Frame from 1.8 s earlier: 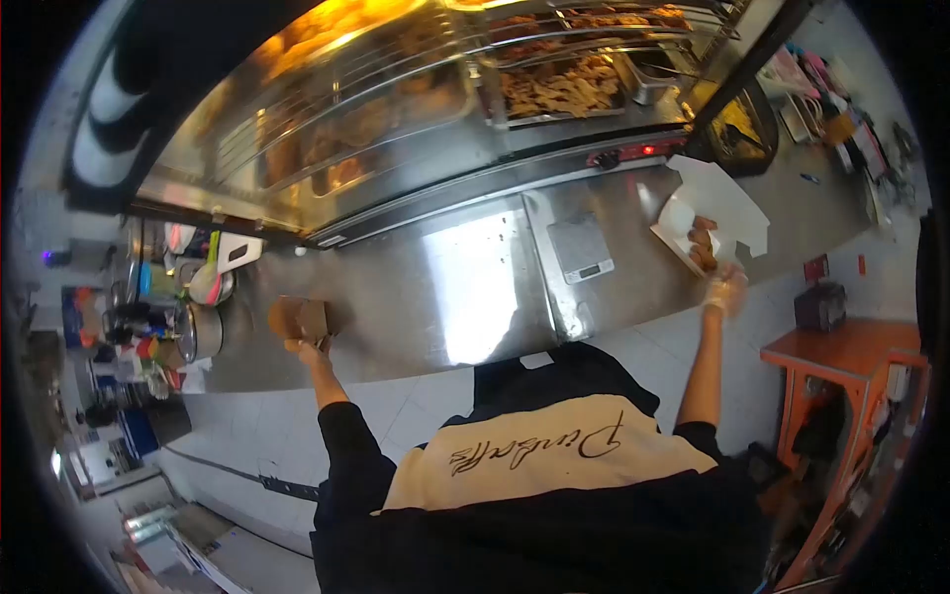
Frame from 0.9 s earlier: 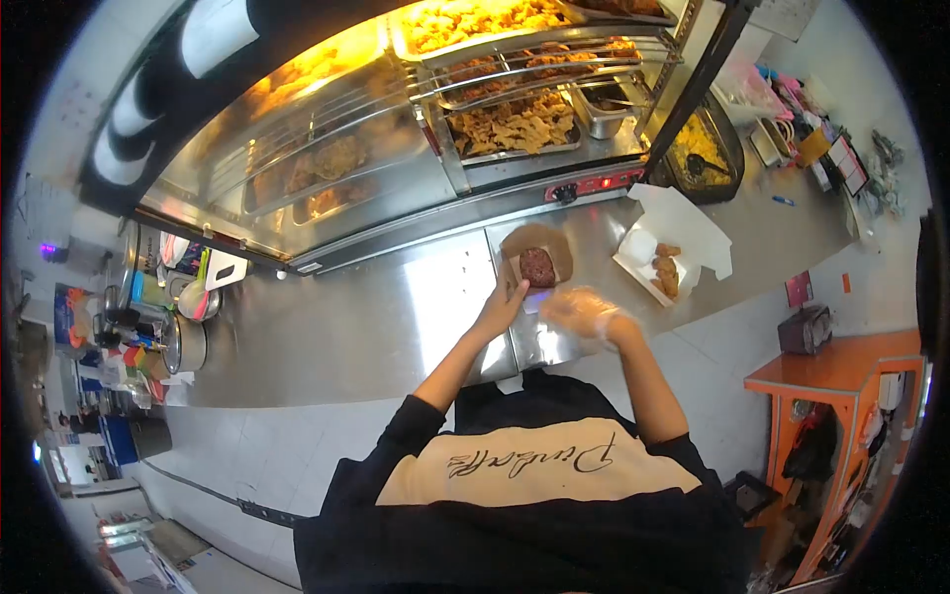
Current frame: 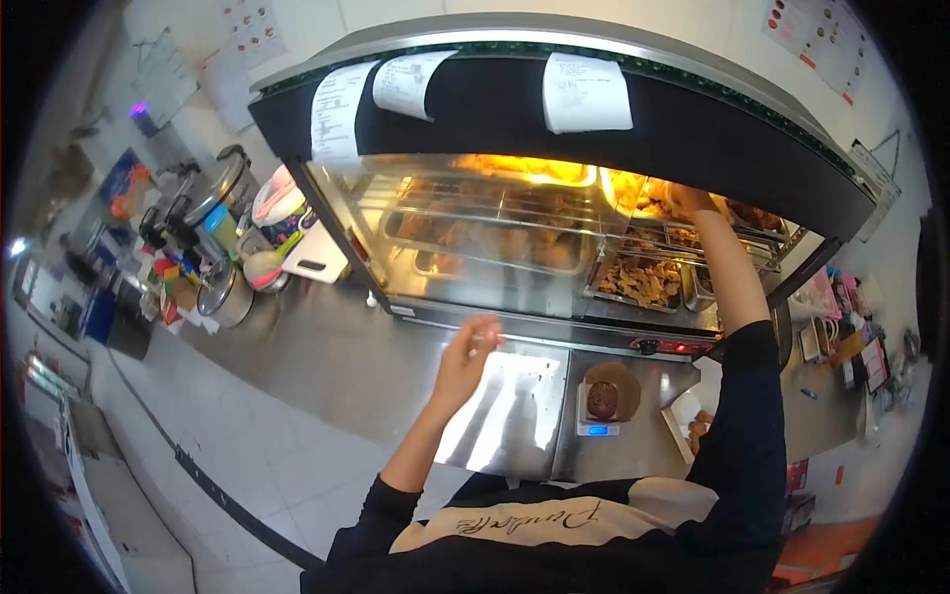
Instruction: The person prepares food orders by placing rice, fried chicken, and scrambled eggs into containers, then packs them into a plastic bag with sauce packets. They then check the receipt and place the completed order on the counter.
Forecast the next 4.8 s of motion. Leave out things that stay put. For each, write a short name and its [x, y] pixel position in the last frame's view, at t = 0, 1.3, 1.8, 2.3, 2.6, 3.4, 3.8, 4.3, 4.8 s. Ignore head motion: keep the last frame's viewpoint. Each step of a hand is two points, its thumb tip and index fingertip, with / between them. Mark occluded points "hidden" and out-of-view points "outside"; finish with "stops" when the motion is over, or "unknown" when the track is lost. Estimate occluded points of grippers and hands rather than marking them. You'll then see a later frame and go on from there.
printed order receipt: [586, 94] [452, 354] [438, 400] [554, 331] [578, 320] [629, 366] [557, 436] hidden hidden
sliding glass warmer door: [475, 242] [475, 242] [475, 242] [475, 242] [501, 232] [657, 277] stops
handful of fried chicken bites: hidden [694, 206] [699, 207] [679, 270] [617, 399] [599, 403] stops
left hand: [490, 334]/[492, 320] [451, 355]/[453, 329] [463, 381]/[457, 386] [585, 291]/[583, 256] [602, 279]/[599, 256] [640, 359]/[630, 355] [559, 452]/[551, 446] [488, 422]/[464, 409] [323, 292]/[318, 296]
right hand: [675, 153]/[680, 140] [676, 212]/[680, 193] [690, 173]/[692, 159] [674, 276]/[674, 268] [631, 384]/[636, 379] [602, 446]/[597, 431] [587, 448]/[582, 437] [477, 360]/[464, 367] [450, 393]/[446, 381]

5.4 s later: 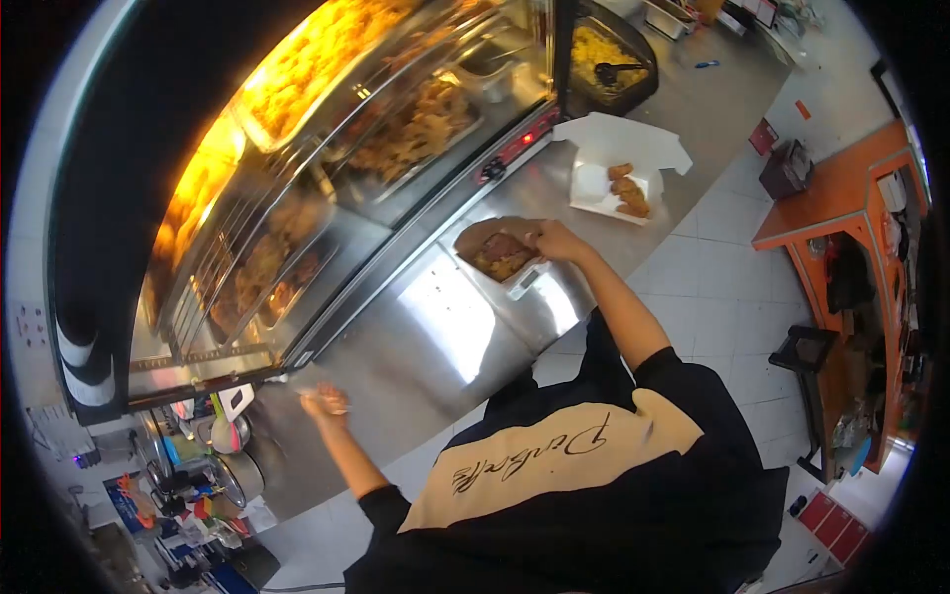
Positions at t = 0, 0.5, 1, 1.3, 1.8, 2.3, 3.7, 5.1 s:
brown paper takeout box: [497, 249] [715, 202] [697, 117] stops
white takeout box with rice and chicken: [620, 172] [620, 172] [652, 172] [668, 172] [660, 138] stops
printed order receipt: hidden [704, 124] [734, 74] [718, 53] outside outside [605, 118] [617, 112]
dark translucent food cover: [606, 62] [606, 62] [606, 62] [606, 62] [606, 62] [589, 33] outside outside
black serving scoop: [613, 71] [613, 71] [613, 71] [613, 71] [613, 71] [613, 71] [560, 26] [611, 73]
left hand: [298, 390]/[315, 384] [699, 148]/[684, 95] [747, 122]/[724, 47] [734, 99]/[705, 28] [708, 28]/outside [711, 15]/outside [604, 100]/[597, 112] [612, 97]/[610, 102]
right hand: [530, 239]/[530, 236] [732, 205]/[725, 210] [700, 171]/[696, 179] [648, 185]/[647, 184] [659, 52]/[657, 65] [639, 54]/[633, 67] [580, 36]/[565, 25] [622, 75]/[608, 65]

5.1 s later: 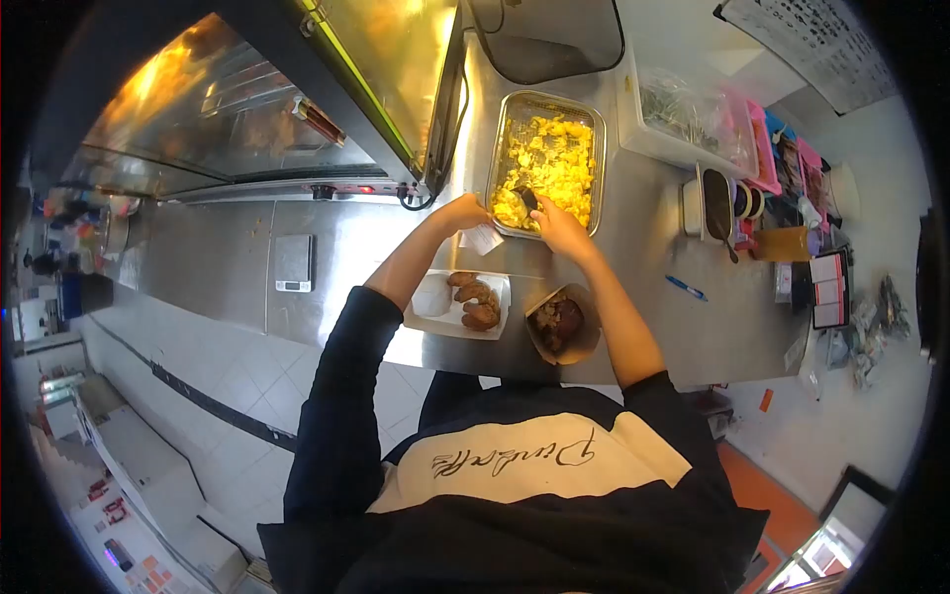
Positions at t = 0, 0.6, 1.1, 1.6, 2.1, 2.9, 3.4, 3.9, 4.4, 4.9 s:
printed order receipt: [481, 238] [486, 242] [460, 234] [435, 235] hidden hidden hidden hidden [403, 266] [481, 235]
dark translucent food cover: [546, 36] [546, 36] [546, 36] [546, 36] [546, 36] outside [577, 43] [550, 132] stops
black serving scoop: [527, 199] [512, 209] [603, 315] [598, 317] [529, 120] stops
left hand: [491, 221]/[490, 223] [499, 223]/[495, 227] [479, 221]/[468, 222] [447, 219]/[442, 228] [501, 258]/[496, 256] [535, 287]/[533, 282] [545, 256]/[535, 235] [540, 418]/[550, 404] [448, 213]/[432, 203] [474, 213]/[473, 199]
right hand: [533, 211]/[537, 189] [525, 219]/[526, 227] [595, 342]/[605, 332] [586, 345]/[600, 331] [529, 46]/[551, 30] outside [564, 75]/[513, 34] [493, 241]/[462, 201] [652, 177]/[644, 181] [716, 123]/[716, 120]

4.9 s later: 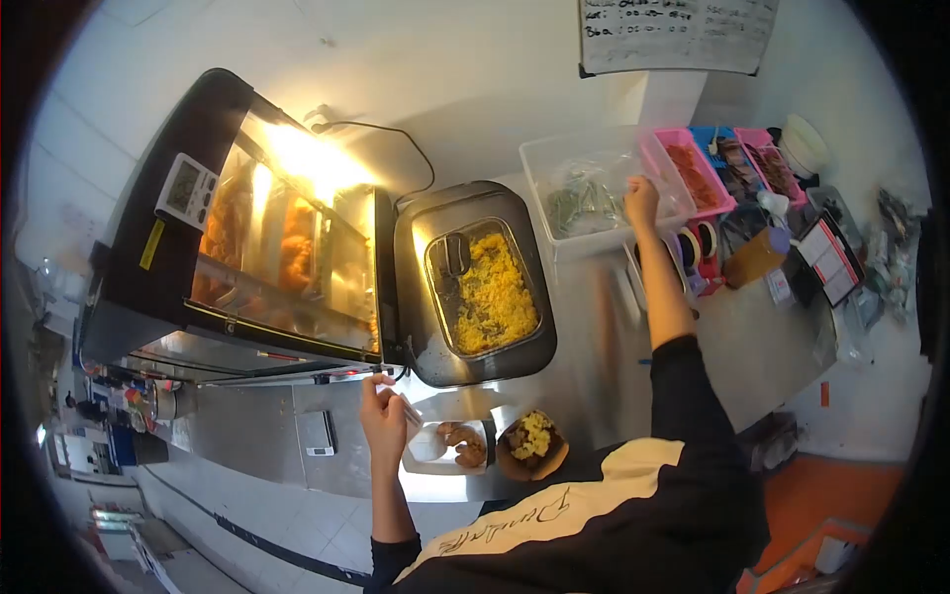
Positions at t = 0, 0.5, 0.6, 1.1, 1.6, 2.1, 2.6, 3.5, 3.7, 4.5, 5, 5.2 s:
brown paper takeout box: [531, 445] [531, 445] [531, 445] [531, 445] [531, 445] [531, 445] [533, 444] [617, 403] stops
printed order receipt: [404, 408] [414, 343] [408, 330] [391, 383] [332, 455] [316, 506] [340, 511] [788, 312] [811, 283] [664, 269] [700, 282] [703, 307]
clear packet of greens: hidden hidden hidden [640, 173] [581, 423] [450, 478] [441, 461] [427, 431] stops
clear packet of greens: hidden hidden hidden hidden [610, 410] [580, 415] [559, 419] stops
left hand: [394, 394]/[391, 384] [424, 373]/[378, 332] [430, 369]/[374, 318] [405, 422]/[345, 351] [345, 492]/[295, 418] [328, 535]/[280, 470] [348, 540]/[304, 475] [782, 355]/[770, 266] [809, 321]/[794, 240] [681, 281]/[636, 251] [721, 309]/[659, 257] [721, 337]/[659, 279]
right hand: [626, 189]/[627, 185] [617, 205]/[613, 190] [626, 192]/[621, 180] [638, 158]/[642, 153] [543, 440]/[535, 421] [435, 508]/[417, 482] [554, 429]/[562, 419] [775, 341]/[770, 336] [812, 305]/[808, 294] [751, 191]/[752, 189] [753, 180]/[755, 177] [762, 163]/[767, 157]

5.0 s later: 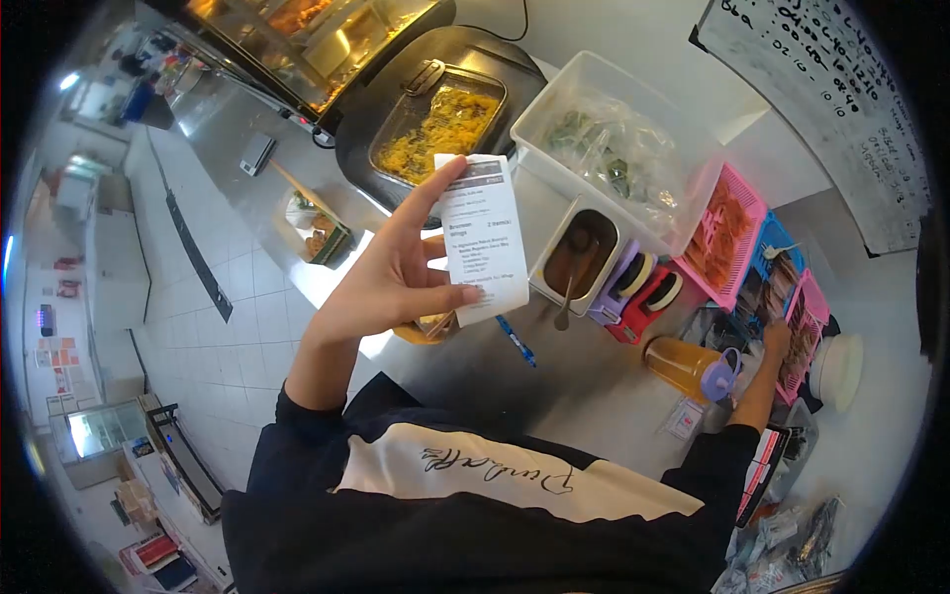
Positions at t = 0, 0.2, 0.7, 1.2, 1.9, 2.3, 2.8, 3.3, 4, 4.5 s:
printed order receipt: [484, 236] [440, 253] [249, 257] [193, 250] [206, 232] [223, 181] [313, 167] [245, 139] [308, 167] [347, 185]
dark translucent food cover: [433, 119] [433, 119] [433, 119] [433, 119] [433, 119] [433, 119] [446, 125] [420, 120] [501, 28] [501, 28]
black serving scoop: hidden hidden hidden [420, 105] [420, 105] [420, 105] [420, 105] [420, 105] [434, 112] [409, 159]
clear sauce sachet: hidden [784, 335] [518, 314] [425, 297] [432, 303] stops
clear sauce sachet: hidden hidden [542, 318] [449, 289] [315, 240] [294, 224] stops
left hand: [476, 292]/[462, 159] [428, 310]/[419, 169] [241, 295]/[241, 195] [183, 270]/[189, 216] [196, 235]/[198, 213] [226, 156]/[233, 162] [338, 137]/[345, 154] [277, 92]/[281, 108] [354, 137]/[347, 149] [373, 164]/[370, 168]
right hand: [772, 322]/[777, 323] [794, 320]/[804, 323] [531, 311]/[541, 302] [402, 290]/[414, 292] [287, 238]/[296, 231] [354, 180]/[364, 175] [491, 196]/[493, 217] [436, 162]/[442, 151] [433, 128]/[444, 117] [382, 168]/[409, 159]

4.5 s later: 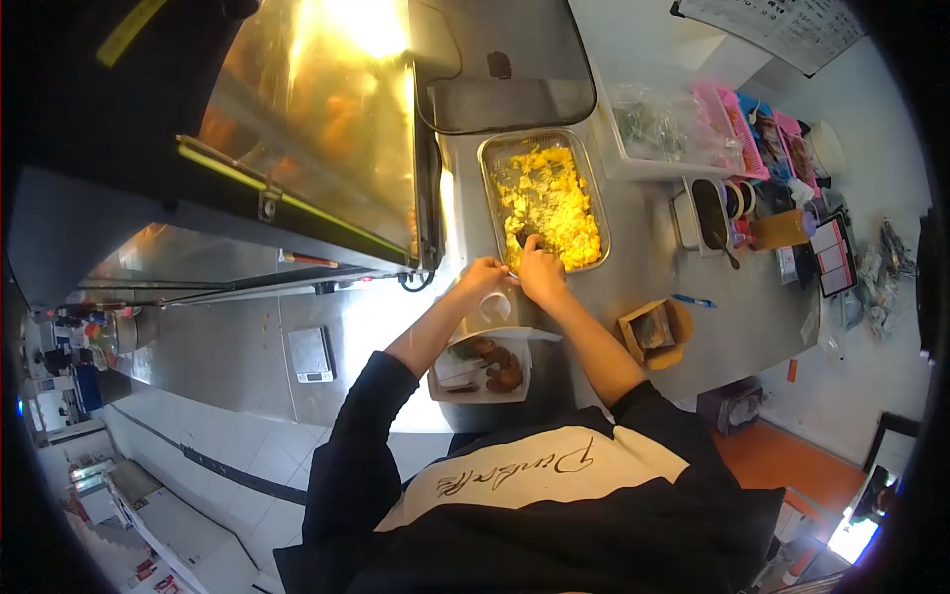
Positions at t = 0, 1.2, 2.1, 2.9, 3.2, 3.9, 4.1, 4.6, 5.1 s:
printed order receipt: [496, 304] [399, 423] [412, 402] [414, 424] [487, 403] [697, 351] [697, 334] stops
dark translucent food cover: [497, 62] [497, 62] [497, 62] [531, 166] [535, 188] [563, 215] stops
black serving scoop: [528, 238] [513, 356] [517, 187] [517, 187] [517, 187] hidden hidden hidden hidden
blue pen: [693, 300] [693, 300] [693, 300] [693, 300] [693, 300] [748, 329] [729, 344] [706, 359] [709, 364]
left hand: [507, 266]/[507, 271] [407, 386]/[399, 391] [394, 367]/[393, 367] [397, 402]/[405, 399] [481, 403]/[474, 372] [690, 365]/[697, 337] [697, 354]/[699, 325] [700, 365]/[692, 315] [697, 367]/[693, 317]
right hand: [519, 262]/[538, 237] [527, 380]/[528, 357] [480, 135]/[480, 124] [599, 241]/[571, 228] [597, 272]/[575, 274] [740, 326]/[741, 322] [724, 345]/[727, 332] [712, 364]/[709, 349] [715, 366]/[710, 355]

